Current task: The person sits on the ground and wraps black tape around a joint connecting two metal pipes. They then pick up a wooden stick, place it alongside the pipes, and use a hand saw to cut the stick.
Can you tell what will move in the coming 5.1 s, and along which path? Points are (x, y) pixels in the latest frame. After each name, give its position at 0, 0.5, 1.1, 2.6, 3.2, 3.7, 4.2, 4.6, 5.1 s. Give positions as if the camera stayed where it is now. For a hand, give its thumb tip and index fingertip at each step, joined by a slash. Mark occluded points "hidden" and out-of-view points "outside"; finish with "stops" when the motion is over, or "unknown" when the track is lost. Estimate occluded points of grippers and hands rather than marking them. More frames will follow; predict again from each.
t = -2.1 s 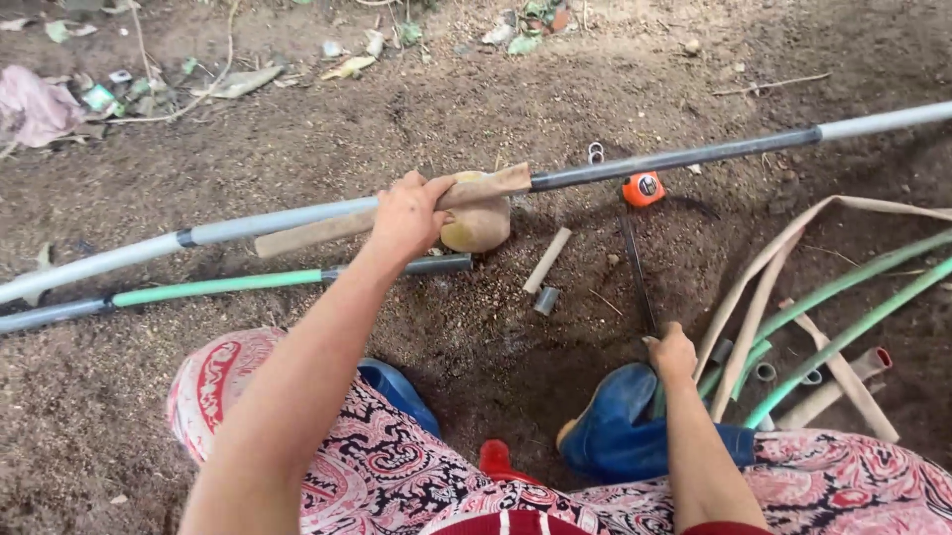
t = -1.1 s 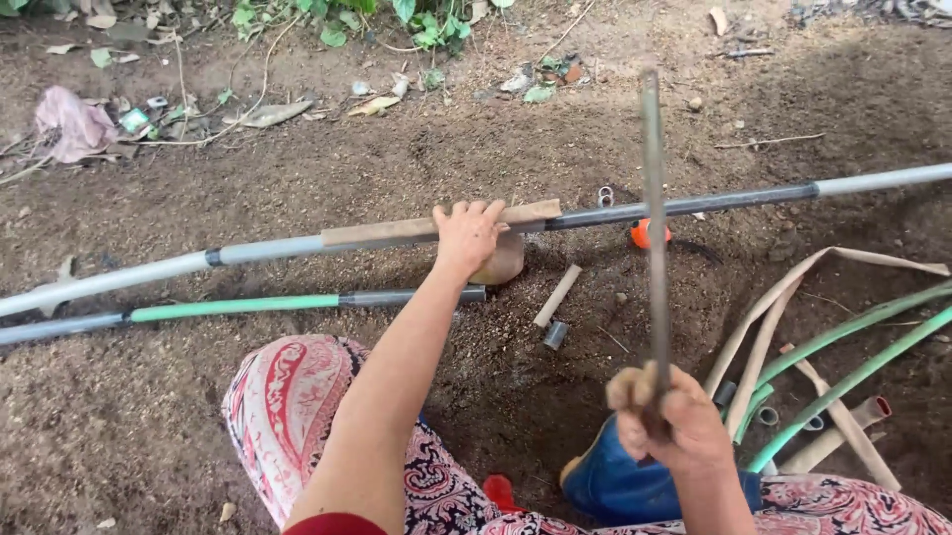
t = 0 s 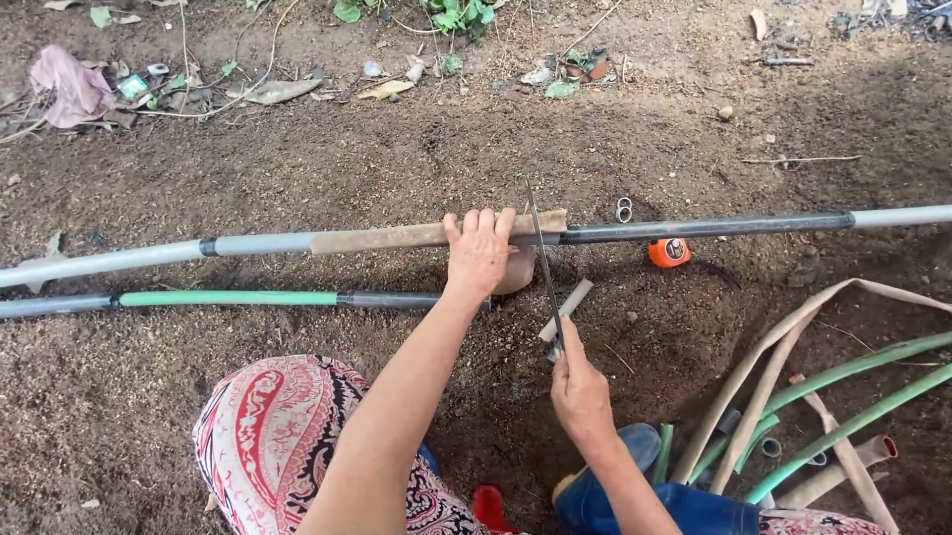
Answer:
right hand: (562, 367)/(569, 318) (559, 357)/(568, 316) (562, 353)/(561, 311) (566, 358)/(568, 315) (562, 335)/(562, 292) (564, 353)/(562, 311) (568, 352)/(569, 309) (563, 337)/(562, 296) (564, 351)/(565, 309)

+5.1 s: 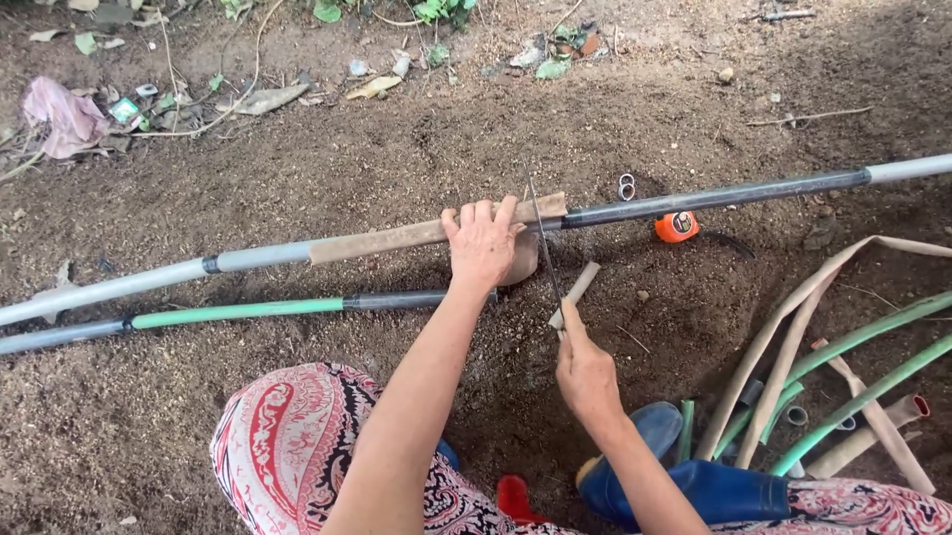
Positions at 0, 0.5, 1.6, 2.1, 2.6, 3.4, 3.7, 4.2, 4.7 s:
thin metal hand saw: (546, 254) (549, 250) (550, 253) (546, 240) (549, 257) (552, 265) (565, 264) (556, 261) (554, 275)
right hand: (566, 339)/(565, 296) (568, 326)/(566, 284) (571, 332)/(568, 288) (567, 321)/(565, 281) (569, 341)/(568, 298) (560, 344)/(562, 311) (577, 341)/(575, 304) (572, 334)/(569, 313) (581, 322)/(574, 324)

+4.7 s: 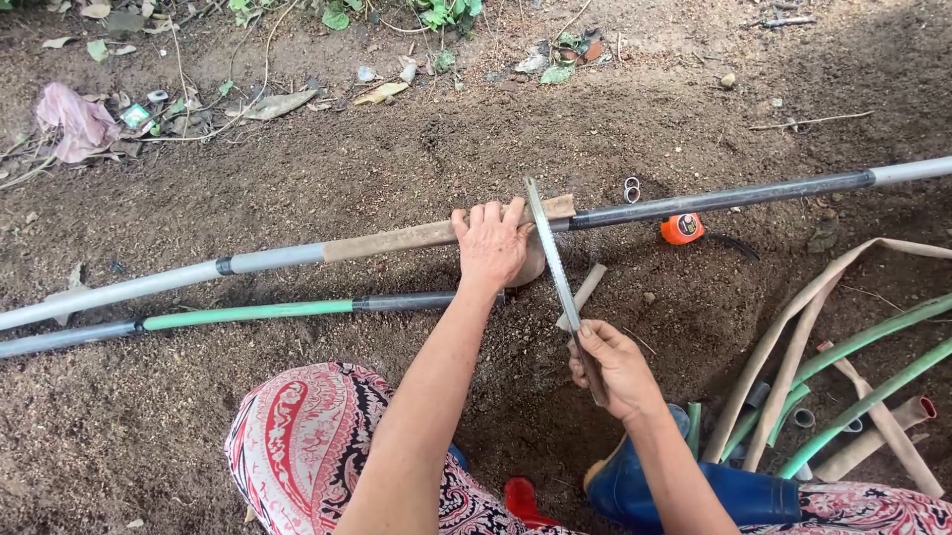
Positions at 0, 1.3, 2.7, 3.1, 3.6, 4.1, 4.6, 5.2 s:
thin metal hand saw: (558, 278) (556, 255) (557, 256) (556, 254) (552, 239) (553, 243) (554, 249) (557, 252)
right hand: (585, 324)/(578, 326) (572, 336)/(576, 299) (575, 335)/(573, 295) (572, 330)/(571, 292) (567, 311)/(567, 273) (572, 318)/(570, 279) (573, 327)/(569, 291) (569, 312)/(566, 273)

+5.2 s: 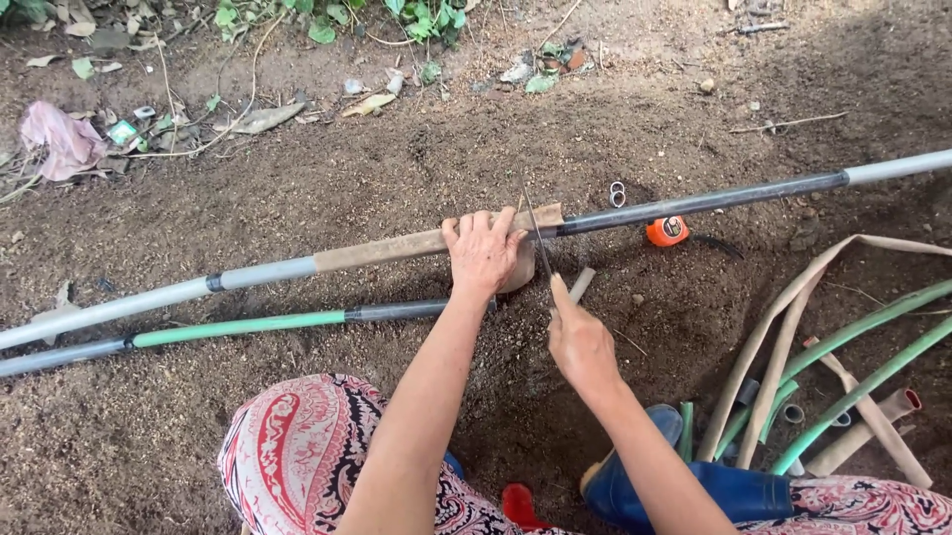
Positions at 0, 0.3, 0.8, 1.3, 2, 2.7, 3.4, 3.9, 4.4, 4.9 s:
right hand: (559, 315)/(555, 276) (555, 305)/(554, 268) (563, 324)/(558, 287) (566, 332)/(562, 297) (566, 331)/(564, 293) (561, 318)/(557, 282) (561, 310)/(557, 275) (563, 329)/(560, 294) (560, 309)/(555, 273) (559, 304)/(553, 268)

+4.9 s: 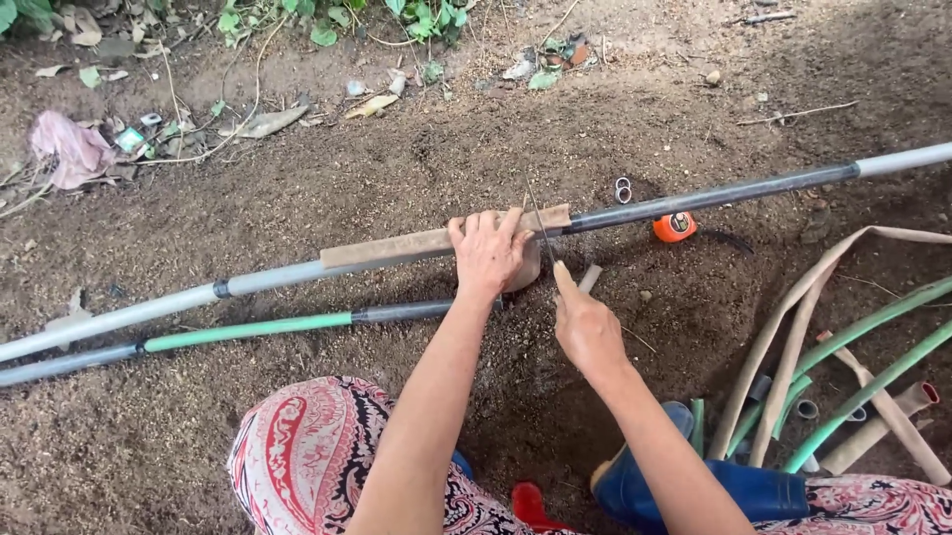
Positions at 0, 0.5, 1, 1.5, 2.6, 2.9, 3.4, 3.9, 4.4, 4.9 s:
right hand: (565, 300)/(559, 265) (578, 314)/(575, 273) (574, 323)/(571, 286) (573, 318)/(567, 280) (563, 303)/(559, 266) (566, 308)/(564, 270) (565, 307)/(560, 270) (569, 327)/(565, 287) (566, 302)/(564, 265) (568, 310)/(564, 273)

